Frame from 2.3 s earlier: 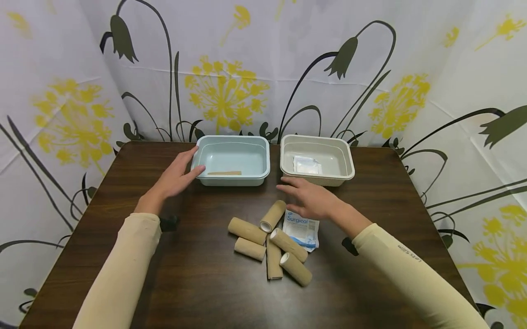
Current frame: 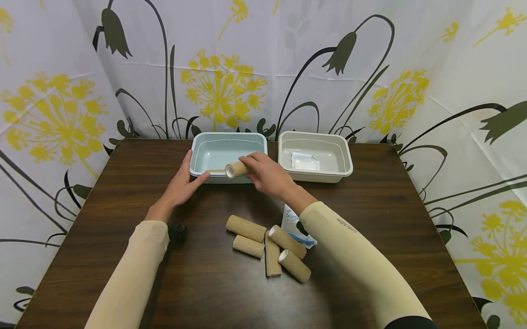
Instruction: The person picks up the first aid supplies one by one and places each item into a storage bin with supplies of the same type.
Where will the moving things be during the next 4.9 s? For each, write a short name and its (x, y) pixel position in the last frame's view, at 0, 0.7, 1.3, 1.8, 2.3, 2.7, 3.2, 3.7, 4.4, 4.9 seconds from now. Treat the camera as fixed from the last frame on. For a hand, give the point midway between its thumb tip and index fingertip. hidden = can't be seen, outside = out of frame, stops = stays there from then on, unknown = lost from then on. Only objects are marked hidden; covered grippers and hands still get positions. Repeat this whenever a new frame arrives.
cardboard tube: (287, 242) (287, 242) (287, 242) (287, 242) (287, 242) (284, 239) (283, 238) (284, 235) (276, 216) (257, 187)
right hand: (233, 167) (239, 166) (244, 177) (267, 208) (275, 232) (274, 234) (272, 234) (272, 229) (264, 212) (247, 185)

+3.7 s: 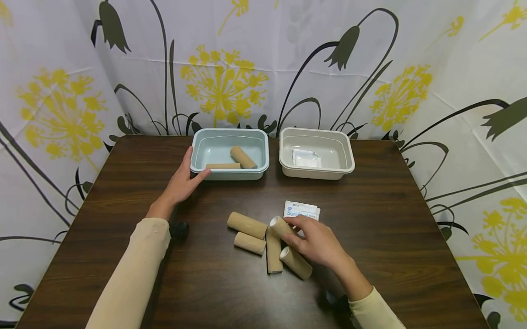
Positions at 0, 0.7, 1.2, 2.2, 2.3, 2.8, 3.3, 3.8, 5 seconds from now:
cardboard tube: (285, 232) (277, 213) (258, 185) (226, 159) (224, 158) stops
cardboard tube: (296, 263) (296, 263) (296, 263) (296, 263) (296, 263) (296, 263) (296, 263) (296, 263) (297, 247)
right hand: (273, 226) (265, 210) (248, 183) (217, 157) (216, 156) (215, 160) (231, 169) (263, 209) (282, 247)

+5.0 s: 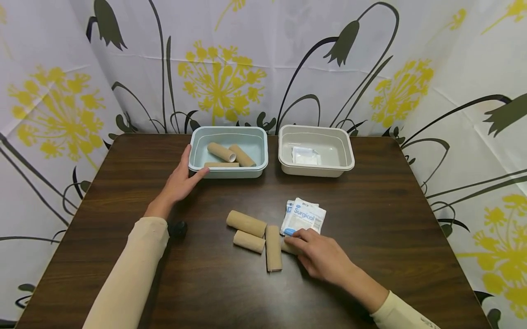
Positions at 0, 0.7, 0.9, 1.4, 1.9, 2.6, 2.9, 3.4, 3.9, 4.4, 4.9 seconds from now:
cardboard tube: (295, 247) (293, 246) (291, 241) (282, 217) (268, 184) (254, 149) (248, 151) (255, 151) stops
right hand: (281, 246) (279, 246) (278, 240) (268, 214) (255, 181) (243, 145) (244, 142) (250, 154) (263, 192) (267, 231) (265, 239)

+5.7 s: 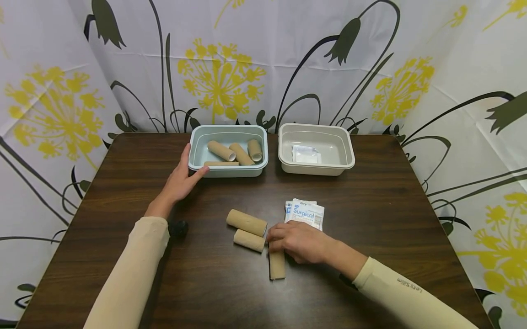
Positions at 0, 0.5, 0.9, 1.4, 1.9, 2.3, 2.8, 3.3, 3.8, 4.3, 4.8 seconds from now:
cardboard tube: (277, 259) (277, 262) (271, 259) (266, 234) (251, 201) (244, 171) (234, 149) (221, 143) (204, 153) stops
right hand: (266, 247) (267, 249) (264, 249) (260, 233) (245, 203) (239, 174) (229, 151) (217, 147) (216, 154) (229, 172) (242, 215)

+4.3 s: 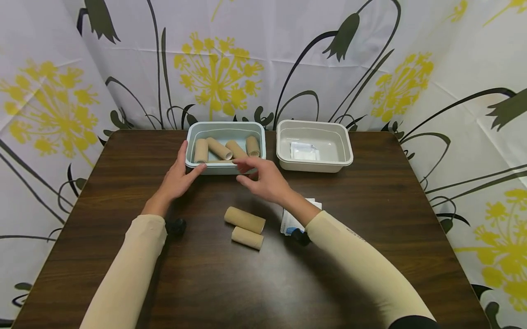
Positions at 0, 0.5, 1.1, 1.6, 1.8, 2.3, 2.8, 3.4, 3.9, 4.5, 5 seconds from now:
cardboard tube: (245, 219) (245, 219) (244, 220) (244, 220) (246, 220) (250, 216) (250, 207) (240, 176) (235, 148) (244, 147) (246, 147)
right hand: (226, 170) (239, 214) (238, 219) (238, 219) (239, 218) (243, 214) (245, 206) (234, 176) (230, 150) (234, 149) (243, 161)

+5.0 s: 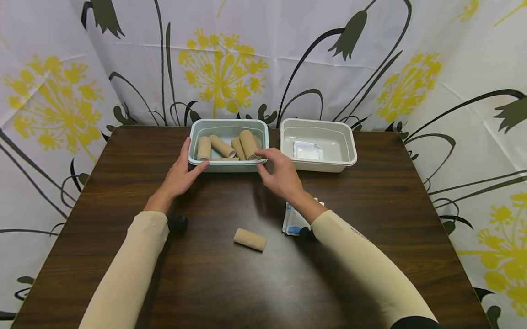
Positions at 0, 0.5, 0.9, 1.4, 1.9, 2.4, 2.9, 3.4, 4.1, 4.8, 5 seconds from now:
short cardboard tube: (250, 239) (250, 239) (250, 239) (249, 241) (248, 247) (249, 252) (251, 247) (252, 234) (258, 172) (232, 152) (228, 151)
right hand: (247, 159) (245, 190) (248, 214) (244, 230) (240, 242) (239, 249) (241, 246) (243, 232) (249, 173) (226, 153) (221, 152)

